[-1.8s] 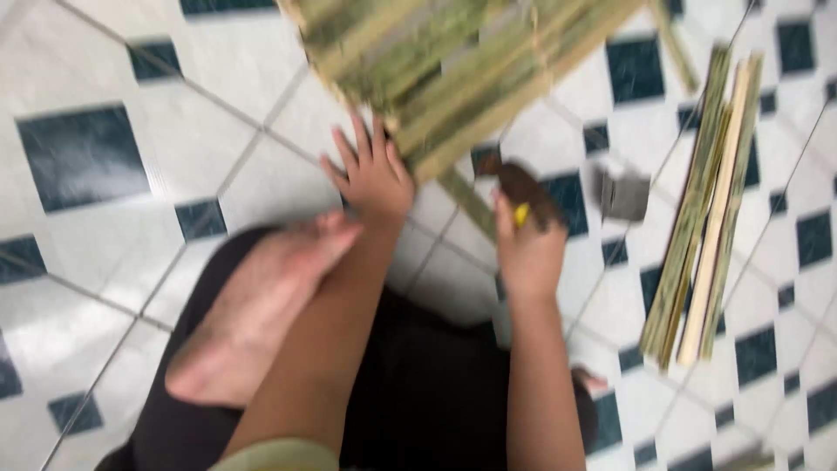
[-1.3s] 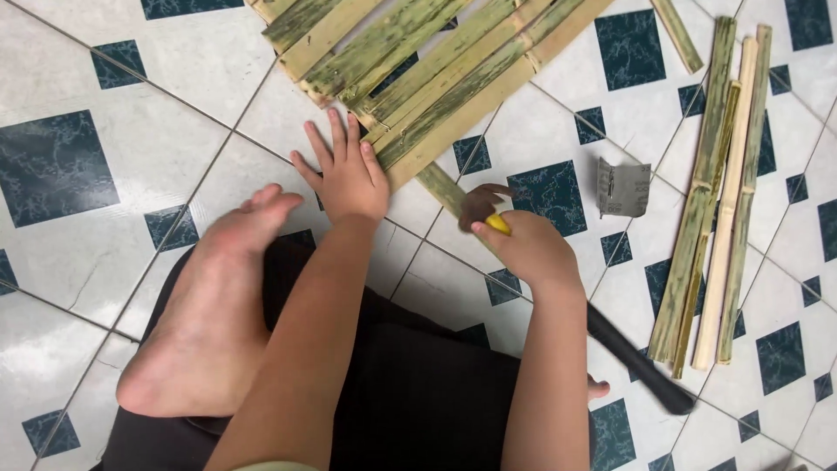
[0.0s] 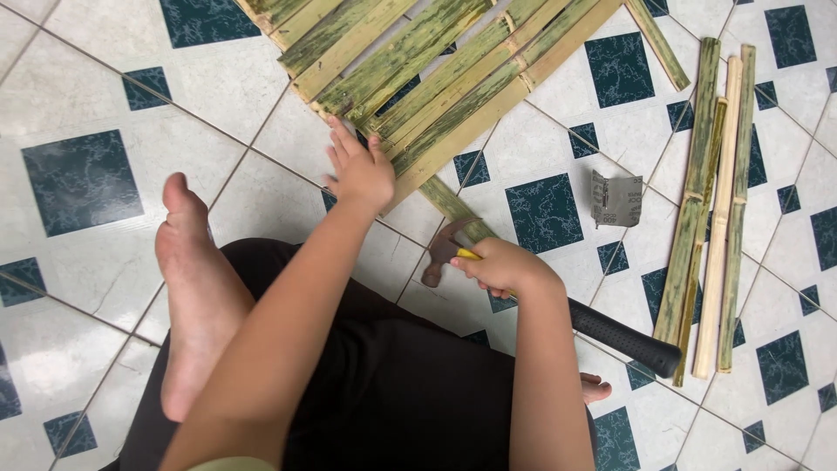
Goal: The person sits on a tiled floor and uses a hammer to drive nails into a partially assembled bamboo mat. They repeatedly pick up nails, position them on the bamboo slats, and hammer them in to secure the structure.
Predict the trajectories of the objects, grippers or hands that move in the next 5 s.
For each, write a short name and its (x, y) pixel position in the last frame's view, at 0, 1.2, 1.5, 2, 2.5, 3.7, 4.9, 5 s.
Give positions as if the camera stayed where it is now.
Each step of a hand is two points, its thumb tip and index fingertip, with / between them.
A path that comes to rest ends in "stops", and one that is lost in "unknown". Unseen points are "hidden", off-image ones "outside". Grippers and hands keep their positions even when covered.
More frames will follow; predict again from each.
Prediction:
bamboo slat mat: (425, 65) (415, 71) (414, 74) (407, 77) (406, 77) (405, 86) stops
left hand: (371, 137)/(331, 118) (384, 157)/(351, 154) (386, 163)/(358, 163) (390, 162)/(358, 162) (391, 175)/(353, 158) (396, 185)/(352, 143) (401, 196)/(364, 145) (401, 200)/(363, 152)

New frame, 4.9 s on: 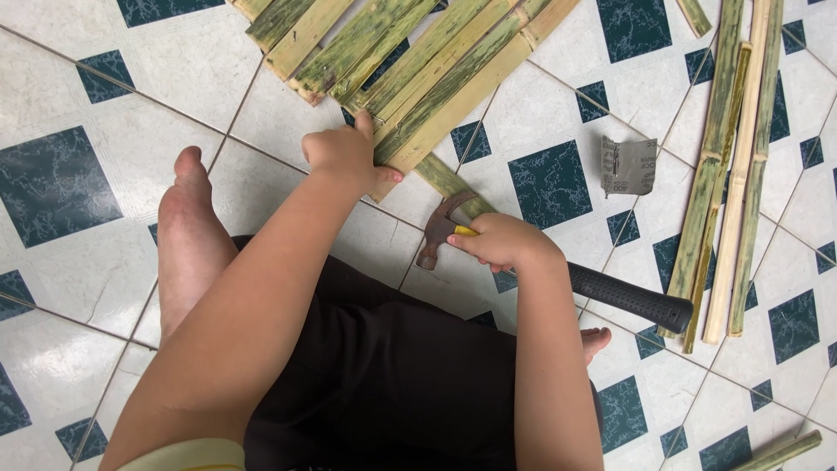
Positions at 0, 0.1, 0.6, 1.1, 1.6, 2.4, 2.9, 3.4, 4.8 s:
claw hammer with yellow and black handle: (466, 232) (463, 232) (460, 236) (459, 238) (465, 234) (458, 237) (465, 238) (469, 202) (457, 178)
bamboo slat mat: (399, 56) (399, 55) (395, 59) (397, 59) (409, 51) (407, 57) (409, 59) (412, 60) (412, 35)
left hand: (398, 174)/(356, 119) (398, 178)/(355, 128) (401, 190)/(355, 130) (383, 141)/(350, 125) (363, 98)/(333, 78) (371, 107)/(337, 81) (371, 112)/(338, 82) (374, 114)/(340, 85) (380, 119)/(336, 80)
right hand: (458, 241)/(477, 257) (456, 235)/(475, 258) (456, 228)/(476, 257) (452, 230)/(474, 258) (453, 240)/(473, 260) (440, 246)/(467, 264) (452, 253)/(474, 261) (468, 212)/(477, 203) (439, 174)/(444, 155)

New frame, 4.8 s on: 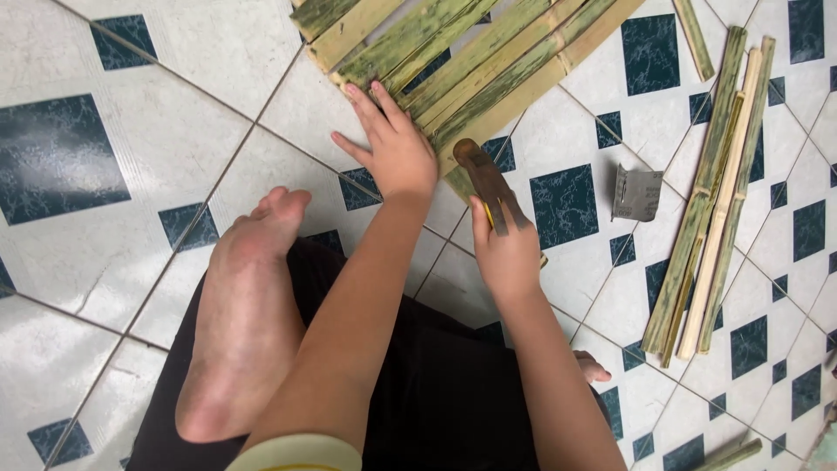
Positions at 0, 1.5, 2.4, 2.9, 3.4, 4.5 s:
claw hammer with yellow and black handle: (494, 209) (493, 209) (513, 224) (495, 217) (481, 211) (485, 207)
bamboo slat mat: (458, 55) (466, 35) (469, 30) (465, 37) (463, 45) (462, 47)
left hand: (409, 131)/(374, 87) (412, 131)/(381, 93) (411, 141)/(383, 97) (408, 147)/(380, 103) (412, 147)/(380, 99) (411, 144)/(384, 98)
right hand: (477, 203)/(484, 185) (455, 194)/(484, 194) (483, 200)/(503, 186) (472, 209)/(491, 194) (458, 206)/(487, 198) (462, 204)/(487, 221)

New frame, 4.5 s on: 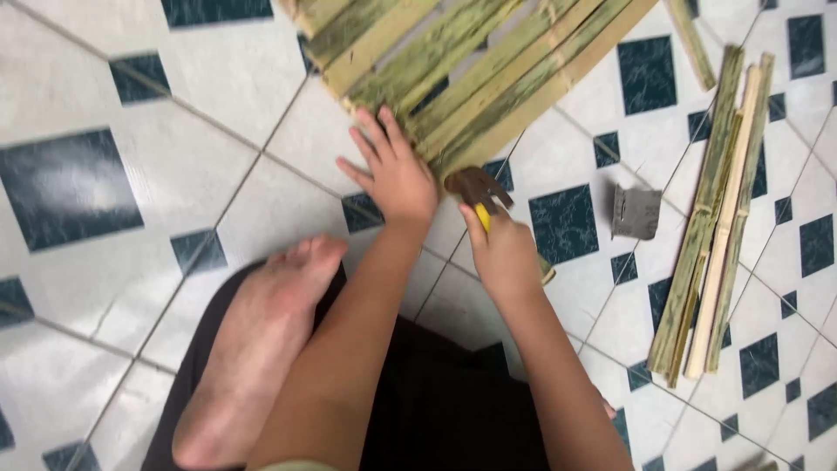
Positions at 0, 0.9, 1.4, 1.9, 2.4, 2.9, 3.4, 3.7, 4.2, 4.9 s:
claw hammer with yellow and black handle: (483, 216) (495, 233) (540, 229) (580, 203) (564, 198) (559, 196) (558, 196) (561, 202) (542, 198) (546, 195)
bamboo slat mat: (458, 59) (450, 79) (442, 98) (418, 115) (418, 132) (425, 141) (451, 164) (457, 173) (467, 174) (470, 155)
left hand: (409, 154)/(382, 110) (410, 168)/(380, 124) (403, 162)/(377, 116) (407, 171)/(364, 156) (410, 167)/(378, 173) (410, 162)/(382, 167) (450, 166)/(428, 174) (454, 178)/(443, 170) (465, 181)/(458, 177) (467, 158)/(468, 162)
right hand: (460, 213)/(485, 229) (469, 230)/(483, 229) (523, 212)/(527, 223) (572, 181)/(551, 211) (554, 177)/(537, 205) (547, 175)/(532, 205) (546, 178)/(533, 203) (550, 184)/(538, 206) (529, 180)/(521, 200) (534, 175)/(524, 206)

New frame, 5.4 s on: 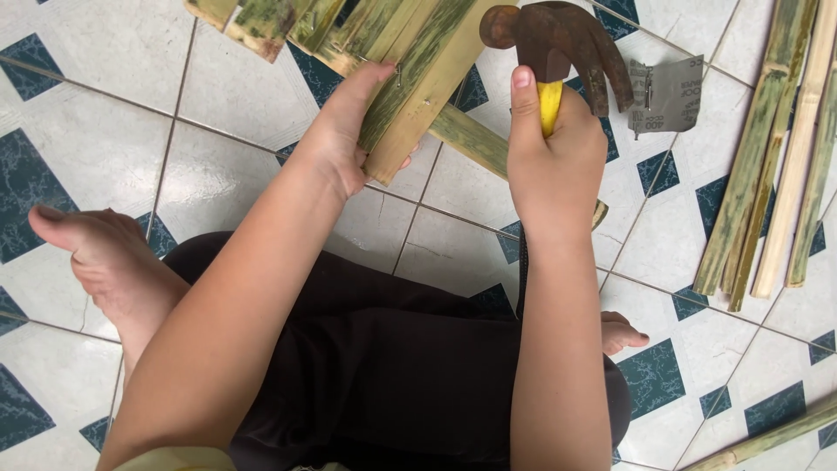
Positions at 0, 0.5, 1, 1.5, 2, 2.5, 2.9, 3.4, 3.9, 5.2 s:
claw hammer with yellow and black handle: (549, 107) (544, 106) (574, 115) (566, 114) (515, 174) (488, 186) (476, 184) (478, 184) (479, 170) (471, 170)
bamboo slat mat: (379, 39) (366, 50) (374, 41) (371, 39) (390, 26) (382, 4) (388, 1) (386, 3) (394, 5) (396, 10)
left hand: (379, 68)/(403, 87) (368, 77)/(376, 101) (364, 80)/(359, 105) (362, 80)/(364, 94) (384, 65)/(362, 17) (378, 60)/(350, 16) (377, 64)/(349, 16) (380, 62)/(352, 16) (384, 60)/(357, 14) (391, 65)/(360, 19)
right hand: (522, 79)/(522, 131) (519, 77)/(513, 123) (545, 80)/(536, 133) (537, 80)/(533, 138) (468, 162)/(500, 168) (464, 173)/(485, 174) (467, 186)/(483, 172) (459, 173)/(475, 168) (448, 161)/(461, 160) (464, 176)/(475, 167)

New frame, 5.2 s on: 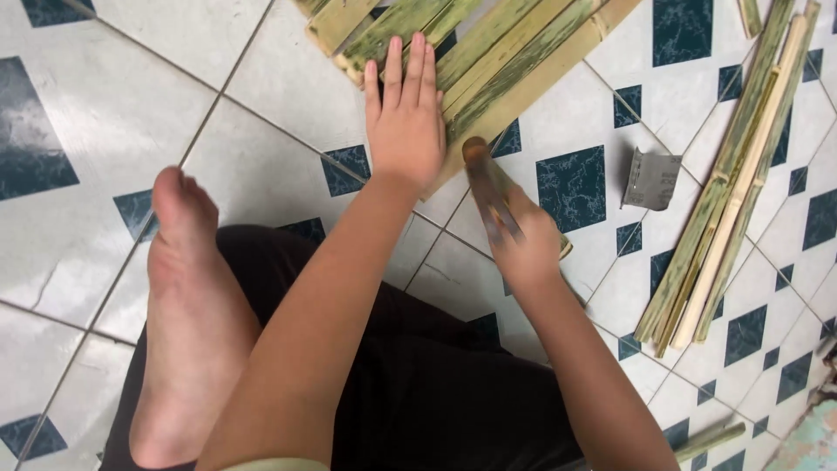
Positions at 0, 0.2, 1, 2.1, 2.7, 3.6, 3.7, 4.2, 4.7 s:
claw hammer with yellow and black handle: (500, 209) (507, 224) (548, 211) (545, 258) (517, 256) (504, 249) stops
bamboo slat mat: (460, 50) (460, 41) (459, 40) outside outside outside outside outside outside
left hand: (440, 96)/(424, 46) (442, 93)/(425, 45) (439, 94)/(427, 44) (476, 82)/(505, 50) (482, 77)/(508, 41) (522, 74)/(522, 31) (526, 73)/(528, 24) (524, 80)/(535, 32) (521, 72)/(535, 25)
right hand: (493, 213)/(503, 207) (491, 206)/(512, 216) (516, 193)/(525, 188) (631, 208)/(589, 212) (579, 216)/(557, 219) (567, 209)/(538, 207) (566, 207)/(537, 206) (561, 208)/(533, 212) (573, 223)/(549, 234)

